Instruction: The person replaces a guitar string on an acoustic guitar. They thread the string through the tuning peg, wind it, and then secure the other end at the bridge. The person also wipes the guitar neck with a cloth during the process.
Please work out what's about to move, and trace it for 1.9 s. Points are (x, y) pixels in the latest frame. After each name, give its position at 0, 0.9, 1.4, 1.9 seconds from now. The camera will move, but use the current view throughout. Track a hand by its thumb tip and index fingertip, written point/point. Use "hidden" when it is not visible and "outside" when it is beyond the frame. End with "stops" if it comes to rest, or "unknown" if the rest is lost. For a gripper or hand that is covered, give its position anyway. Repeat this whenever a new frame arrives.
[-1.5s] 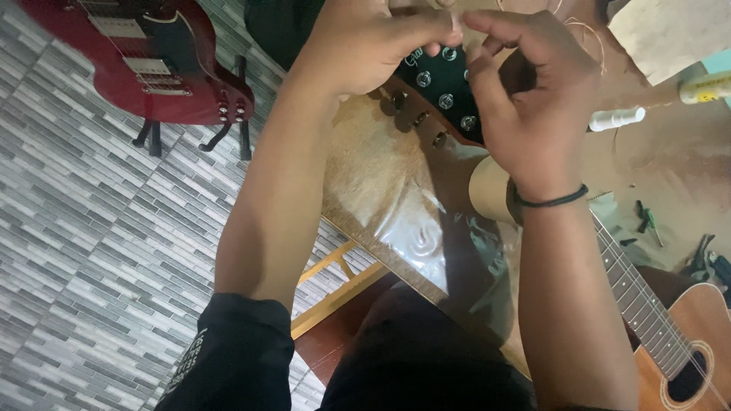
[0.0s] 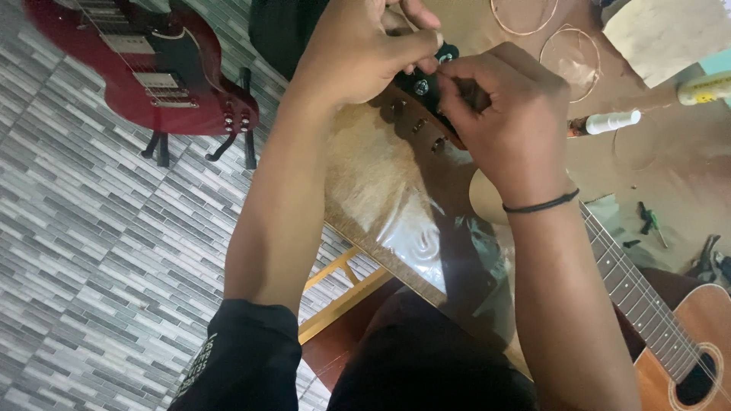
thin metal guitar string: (437, 62) (457, 80) stops
left hand: (433, 38)/(426, 31) (447, 23)/(433, 48) unknown
right hand: (455, 72)/(443, 79) (473, 93)/(484, 102) (475, 93)/(485, 105) (473, 93)/(479, 98)

